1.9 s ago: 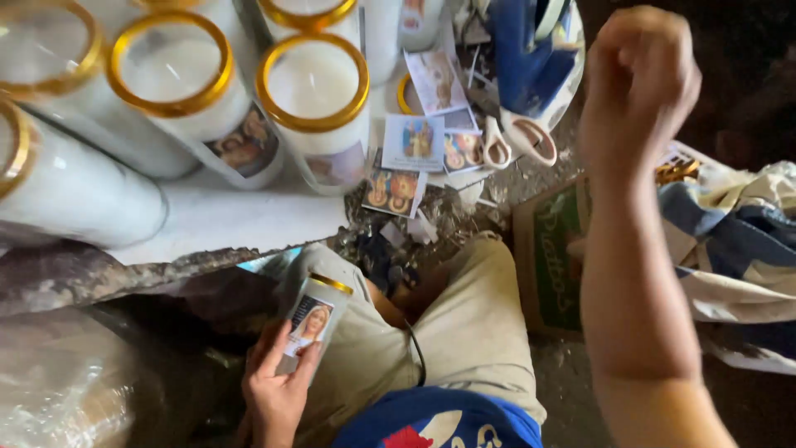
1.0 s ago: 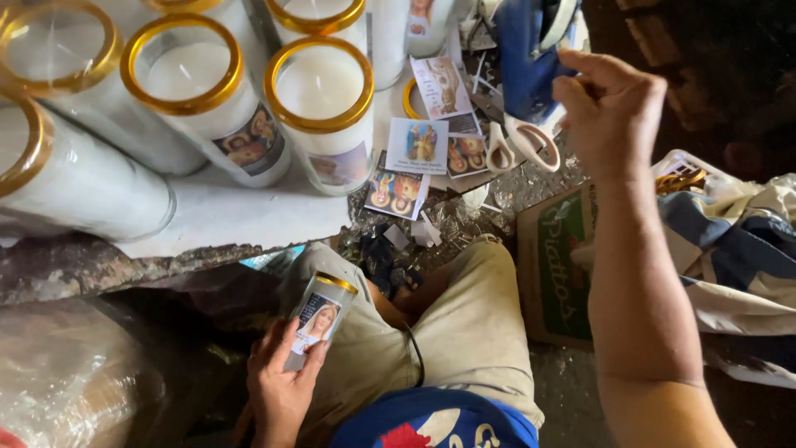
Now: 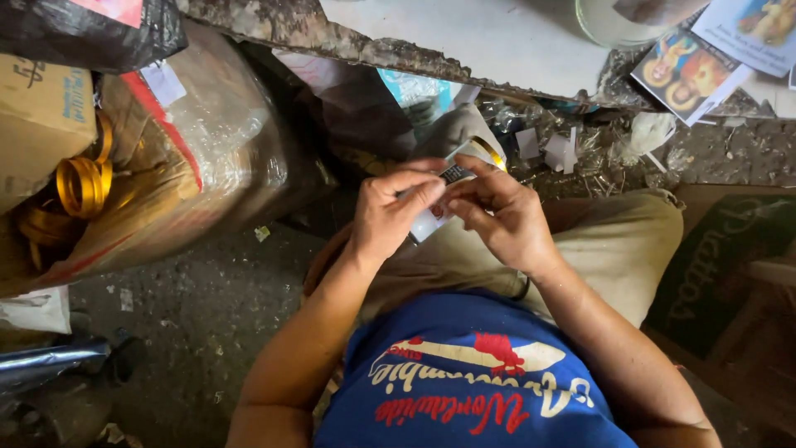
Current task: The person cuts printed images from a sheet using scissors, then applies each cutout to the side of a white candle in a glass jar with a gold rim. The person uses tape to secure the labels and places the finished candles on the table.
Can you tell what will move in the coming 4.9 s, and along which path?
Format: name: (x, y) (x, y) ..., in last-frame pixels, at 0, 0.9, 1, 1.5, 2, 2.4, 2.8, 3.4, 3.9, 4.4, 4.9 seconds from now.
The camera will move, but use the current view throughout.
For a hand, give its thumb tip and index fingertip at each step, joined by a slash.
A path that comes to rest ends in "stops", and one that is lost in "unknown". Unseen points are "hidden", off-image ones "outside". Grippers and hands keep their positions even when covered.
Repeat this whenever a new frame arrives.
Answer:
gold-rimmed jar candle with veiled woman portrait: (455, 184) (452, 183) (452, 182) (456, 198) (466, 65) outside outside outside outside stops
gold-rimmed jar candle with pale purple picture: (628, 15) (628, 15) (628, 15) (628, 15) (628, 15) (628, 15) (628, 15) (628, 15) (628, 15) outside outside
left hand: (450, 189)/(449, 180) (412, 172)/(413, 171) (412, 168)/(405, 156) (462, 228)/(424, 163) (488, 128)/(399, 19) (520, 26)/outside (518, 13)/outside (493, 20)/outside (619, 130)/(603, 87) (791, 30)/outside (736, 93)/outside
right hand: (448, 206)/(454, 164) (442, 219)/(462, 223) (445, 223)/(463, 218) (455, 242)/(450, 213) (575, 178)/(630, 84) (660, 13)/(704, 7) (613, 9)/(656, 1) outside outside unknown

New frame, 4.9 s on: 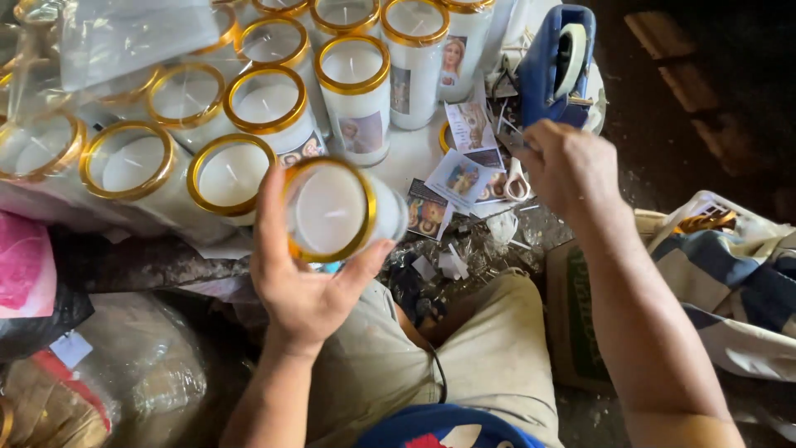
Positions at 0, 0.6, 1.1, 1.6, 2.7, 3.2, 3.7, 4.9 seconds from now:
gold-rimmed white jar candle: (342, 212) (324, 246) (339, 242) (342, 249) (335, 240) (333, 239) (349, 248) (380, 162)
white-handled scissors: (516, 162) (543, 156) (413, 298) (413, 295) (445, 251) (434, 244) (409, 279) (519, 167)
left hand: (384, 240)/(276, 174) (345, 290)/(250, 264) (364, 297)/(274, 269) (362, 290)/(286, 268) (358, 290)/(286, 263) (350, 294)/(284, 262) (369, 305)/(288, 265) (407, 170)/(344, 93)
right hand: (509, 155)/(529, 142) (534, 151)/(544, 160) (412, 283)/(408, 274) (400, 297)/(390, 288) (420, 238)/(420, 247) (417, 230)/(415, 243) (405, 290)/(407, 294) (458, 185)/(482, 170)

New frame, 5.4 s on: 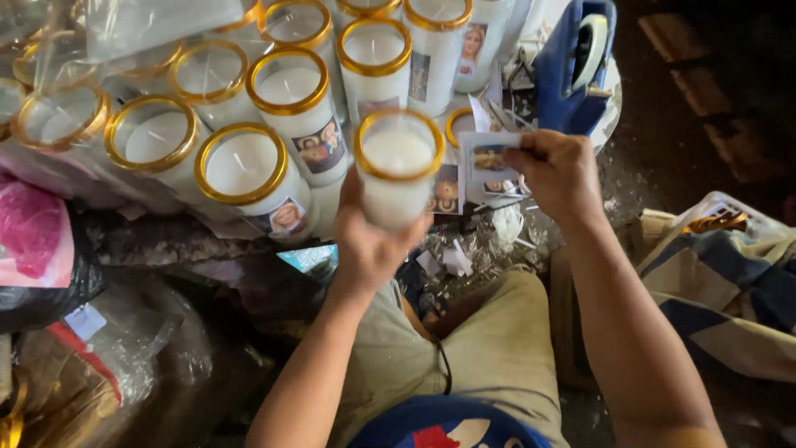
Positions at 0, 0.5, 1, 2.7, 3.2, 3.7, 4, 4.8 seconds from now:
gold-rimmed white jar candle: (398, 168) (364, 313) (357, 321) (362, 316) (367, 310) (367, 313) stops
light blue religious picture cutout: (490, 162) (420, 273) (351, 331) (362, 319) (355, 319) (352, 326) (359, 324) (361, 329)
left hand: (425, 218)/(363, 155) (362, 357)/(339, 311) (357, 331)/(339, 310) (359, 337)/(346, 308) (364, 334)/(350, 304) (364, 339)/(353, 307) (366, 344)/(354, 313) (373, 348)/(367, 322)
right hand: (501, 156)/(508, 149) (437, 267)/(453, 250) (372, 327)/(370, 308) (594, 120)/(601, 93) unknown

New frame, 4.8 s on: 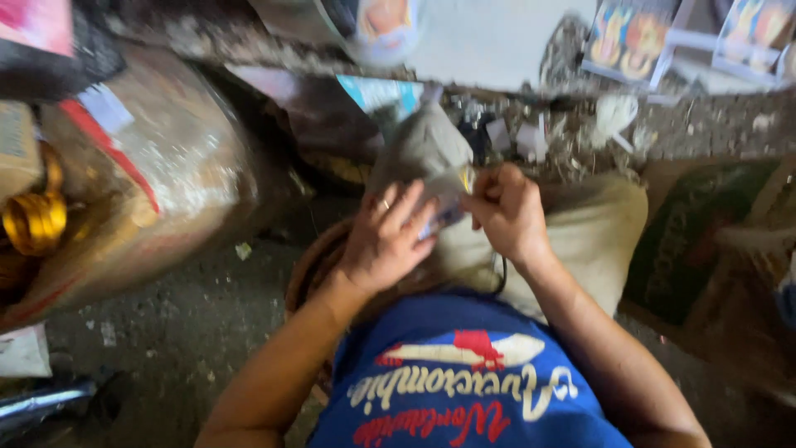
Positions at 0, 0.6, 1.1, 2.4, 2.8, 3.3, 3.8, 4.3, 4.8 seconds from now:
gold-rimmed white jar candle: (438, 203) (441, 211) (440, 196) (426, 183) (424, 182) (427, 182) (434, 179) (432, 191) (418, 205)
light blue religious picture cutout: (432, 218) (432, 218) (432, 204) (419, 194) (415, 192) (421, 192) (420, 191) (416, 197) (417, 215)
left hand: (433, 234)/(435, 206) (440, 226)/(434, 203) (427, 222)/(426, 183) (417, 211)/(401, 179) (415, 213)/(398, 175) (420, 214)/(403, 174) (430, 207)/(412, 168) (431, 210)/(418, 184) (434, 202)/(428, 185)
right hand: (462, 194)/(477, 195) (470, 215)/(485, 212) (463, 214)/(480, 211) outside outside outside unknown

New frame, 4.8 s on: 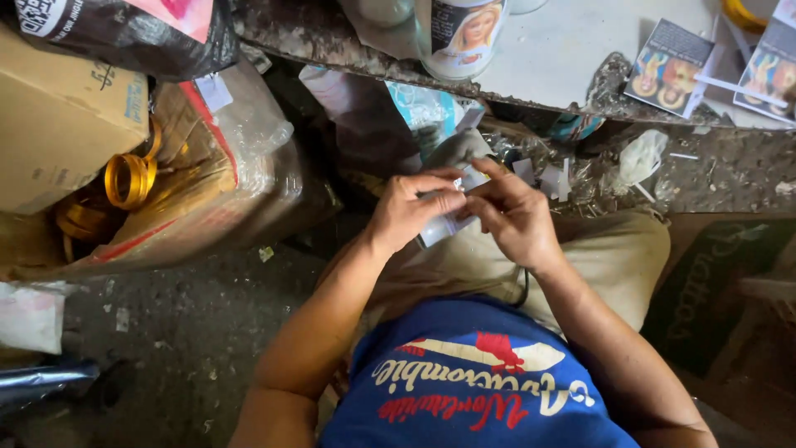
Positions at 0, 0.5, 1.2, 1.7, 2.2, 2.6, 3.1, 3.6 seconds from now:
gold-rimmed white jar candle: (454, 202) (464, 196) (460, 197) (603, 140) (642, 6) outside outside (655, 11)
light blue religious picture cutout: (453, 209) (462, 198) (455, 198) (512, 157) (633, 68) (640, 47) (635, 33) hidden
left hand: (469, 200)/(464, 186) (440, 180)/(444, 176) (428, 176)/(425, 160) (504, 217)/(486, 127) (545, 131)/(529, 56) (624, 83)/outside (625, 63)/outside (601, 79)/outside
right hand: (471, 202)/(474, 167) (459, 234)/(471, 228) (451, 232)/(467, 217) (557, 188)/(623, 103) (599, 115)/outside (523, 231)/(534, 209) (492, 229)/(495, 213) (491, 231)/(493, 224)

